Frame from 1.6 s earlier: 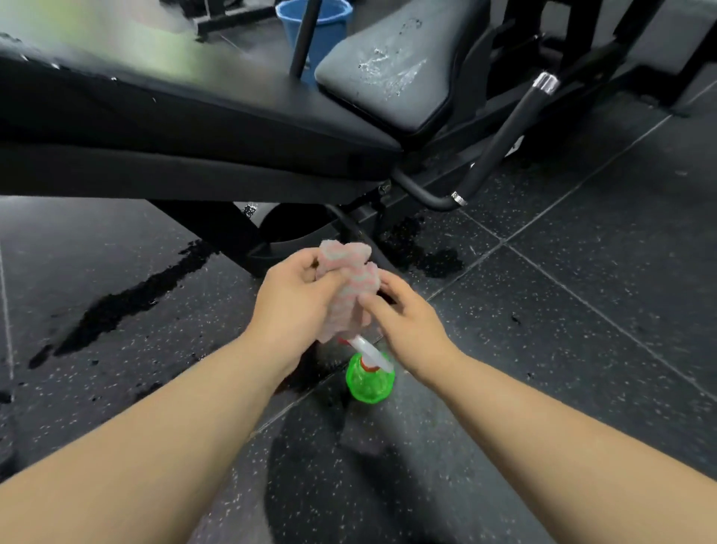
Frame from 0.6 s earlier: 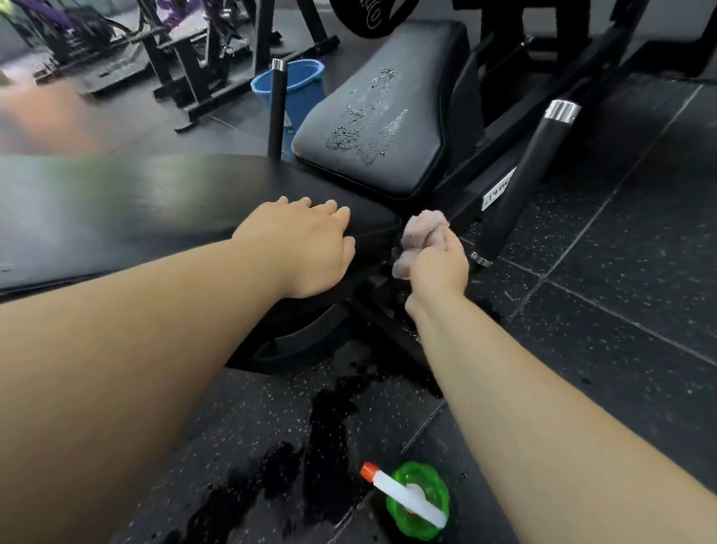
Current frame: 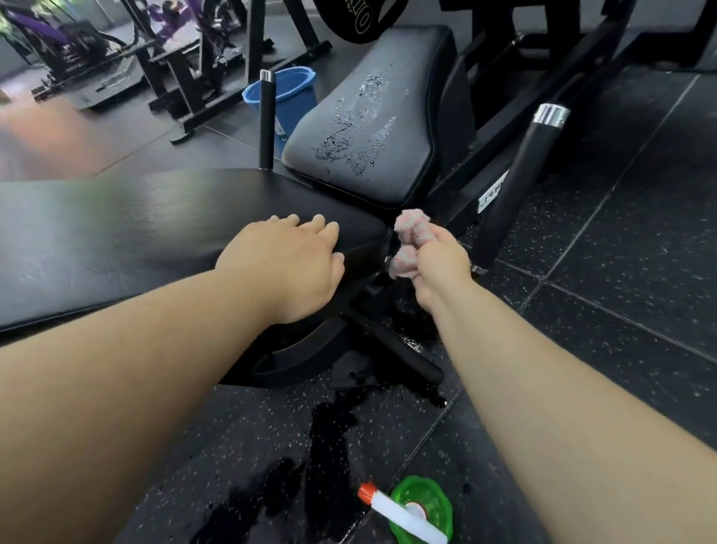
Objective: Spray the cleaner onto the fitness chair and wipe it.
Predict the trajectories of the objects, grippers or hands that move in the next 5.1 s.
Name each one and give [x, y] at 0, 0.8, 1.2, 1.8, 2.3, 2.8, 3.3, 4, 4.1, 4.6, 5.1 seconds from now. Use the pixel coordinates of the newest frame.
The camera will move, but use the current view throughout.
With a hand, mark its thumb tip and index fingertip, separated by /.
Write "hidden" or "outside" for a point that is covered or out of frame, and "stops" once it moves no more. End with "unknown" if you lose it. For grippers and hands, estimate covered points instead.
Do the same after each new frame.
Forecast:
pink cleaning cloth: [409, 240] [391, 232] [371, 280] [326, 292] [270, 308] [222, 337] [209, 326] [250, 307] [224, 307] [235, 301] [182, 318]
left hand: [342, 249]/[332, 226] [343, 247]/[328, 239] [344, 250]/[340, 248] [232, 279]/[249, 233] [229, 277]/[238, 251] [189, 295]/[243, 247] [121, 313]/[157, 235] outside/[23, 274] outside/[34, 273] outside/[35, 266] outside
right hand: [414, 224]/[402, 229] [366, 215]/[371, 219] [369, 289]/[360, 283] [329, 307]/[330, 303] [275, 308]/[266, 315] [213, 349]/[204, 333] [193, 350]/[179, 336] [241, 312]/[238, 298] [212, 319]/[210, 287] [206, 321]/[195, 287] [170, 329]/[158, 302]

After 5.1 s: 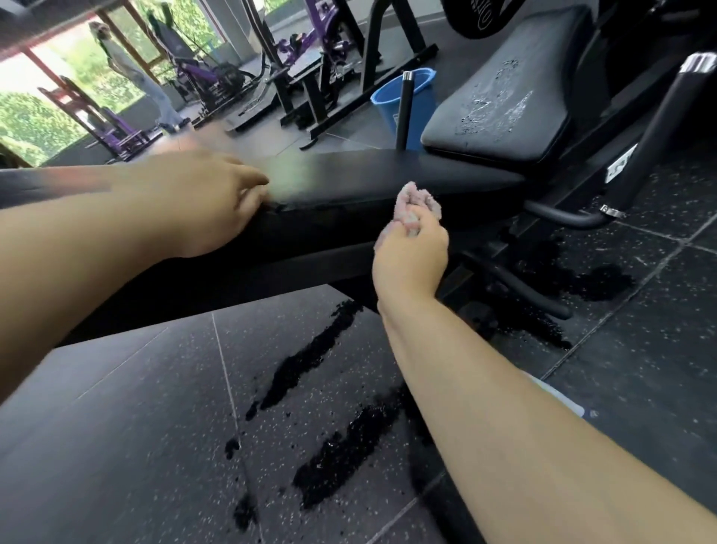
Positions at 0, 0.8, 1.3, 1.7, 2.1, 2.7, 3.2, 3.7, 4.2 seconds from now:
pink cleaning cloth: [411, 212] [311, 252] [297, 232] [285, 214] [194, 261] [150, 278] [163, 256] outside [100, 310]
left hand: [267, 182]/[270, 177] [245, 274]/[326, 231] [316, 257]/[309, 258] [278, 250]/[275, 249] [195, 274]/[195, 253] [126, 278]/[157, 255] [132, 258]/[166, 239] outside [75, 320]/[76, 290]
right hand: [406, 217]/[397, 204] [337, 261]/[323, 224] [372, 257]/[337, 277] [355, 242]/[320, 257] [344, 249]/[313, 265] [353, 287]/[341, 296] [257, 174]/[219, 178] [159, 175]/[149, 181] [163, 184]/[145, 182]

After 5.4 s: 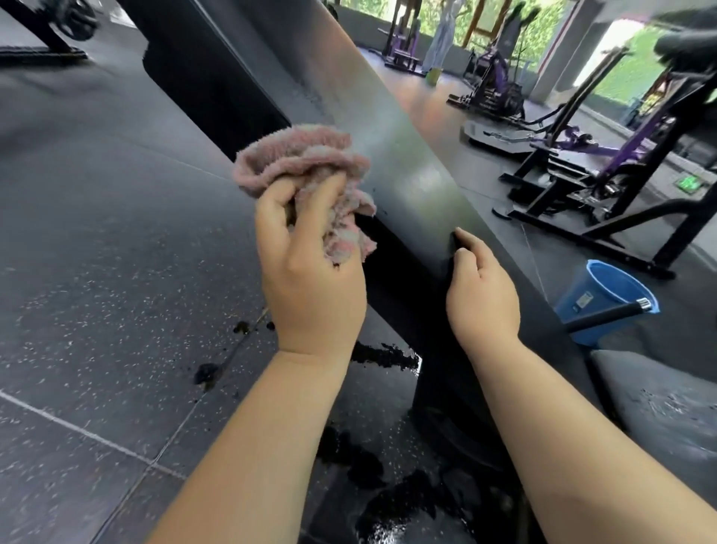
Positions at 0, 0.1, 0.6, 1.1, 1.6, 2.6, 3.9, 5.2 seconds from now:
pink cleaning cloth: [316, 182] [341, 218] [334, 233] [360, 261] [293, 201] [273, 194] [304, 188] [127, 7]
left hand: [335, 222]/[333, 175] [357, 250]/[354, 223] [330, 248]/[334, 220] [350, 280]/[359, 248] [296, 209]/[279, 172] [256, 180]/[253, 157] [291, 202]/[323, 182] [146, 33]/outside
right hand: [466, 251]/[452, 223] [468, 251]/[454, 223] [407, 165]/[387, 153] [399, 181]/[387, 158] [404, 178]/[389, 155] [405, 176]/[387, 153] [310, 67]/[297, 45] outside

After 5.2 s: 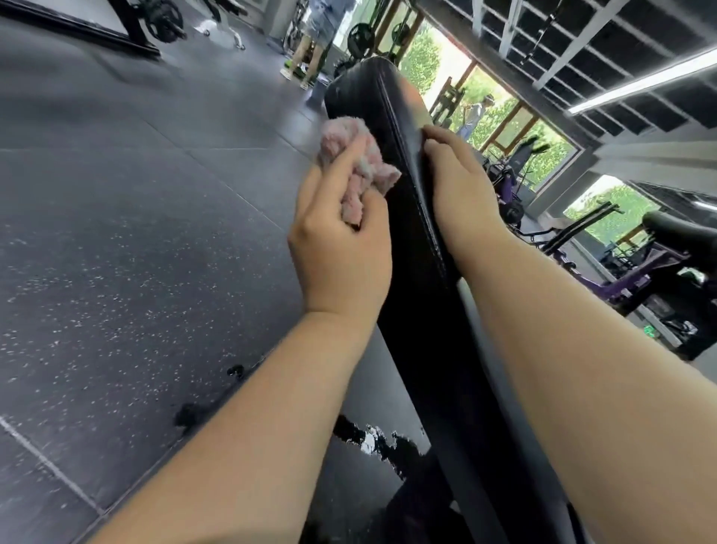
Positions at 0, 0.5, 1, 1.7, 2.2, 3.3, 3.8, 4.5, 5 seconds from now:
pink cleaning cloth: [357, 165] [330, 170] [325, 191] [363, 242] [331, 148] [331, 101] [327, 100] [335, 111] [341, 111]
left hand: [363, 187]/[359, 133] [332, 181]/[333, 161] [323, 203]/[329, 182] [366, 256]/[378, 230] [329, 172]/[329, 112] [323, 99]/[331, 102] [343, 110]/[340, 99] [340, 117]/[338, 102] [344, 118]/[348, 110]
right hand: [429, 143]/[411, 125] [418, 97]/[413, 117] [422, 108]/[411, 127] [422, 117]/[413, 131] [414, 107]/[413, 122] [403, 68]/[392, 99] [401, 68]/[385, 99] [372, 58]/[370, 91] [373, 60]/[380, 91]

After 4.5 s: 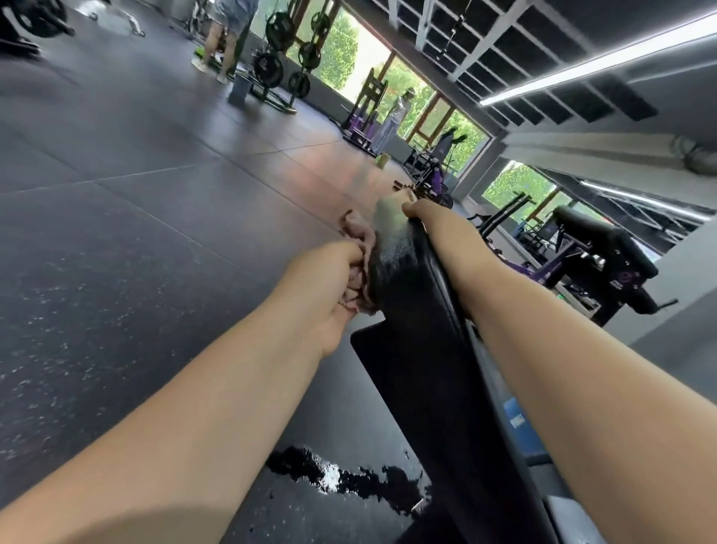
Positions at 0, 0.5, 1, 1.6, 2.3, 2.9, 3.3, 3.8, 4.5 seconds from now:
pink cleaning cloth: [361, 260] [361, 251] [367, 324] [422, 206] [443, 378] outside [429, 535] outside outside
left hand: [363, 262]/[368, 257] [365, 258]/[370, 252] [378, 336]/[390, 360] [423, 228]/[446, 231] [451, 416]/[447, 359] outside/[535, 543] [427, 538]/[433, 528] outside outside
right hand: [395, 206]/[390, 231] [395, 206]/[397, 226] [432, 212]/[415, 225] [440, 244]/[412, 236] [486, 363]/[472, 317] [545, 441]/[513, 439] [553, 455]/[538, 482] outside outside

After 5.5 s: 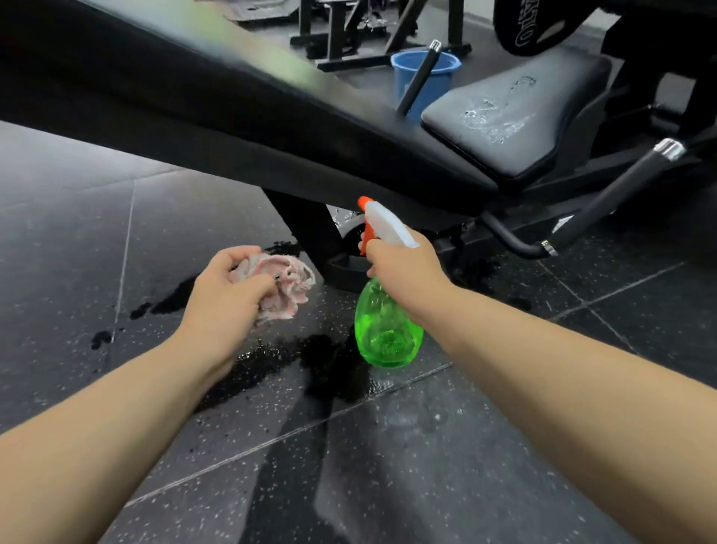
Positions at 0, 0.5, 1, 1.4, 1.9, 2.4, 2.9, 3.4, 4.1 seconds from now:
pink cleaning cloth: [280, 284] outside outside outside [205, 236] [302, 301] [432, 236] [465, 233] [435, 235]
green spray bottle: [389, 305] [72, 270] outside [103, 314] [272, 279] [367, 378] [381, 388] stops
left hand: [272, 285]/[267, 252] outside outside outside [194, 238]/[198, 207] [295, 289]/[297, 273] [423, 242]/[416, 217] [463, 160]/[444, 158] [451, 164]/[437, 159]
right hand: [371, 247]/[353, 196] [19, 168]/outside outside [64, 255]/[26, 236] [245, 210]/[238, 194] [346, 352]/[344, 327] [443, 233]/[412, 238] [471, 225]/[467, 218] [454, 224]/[444, 229]

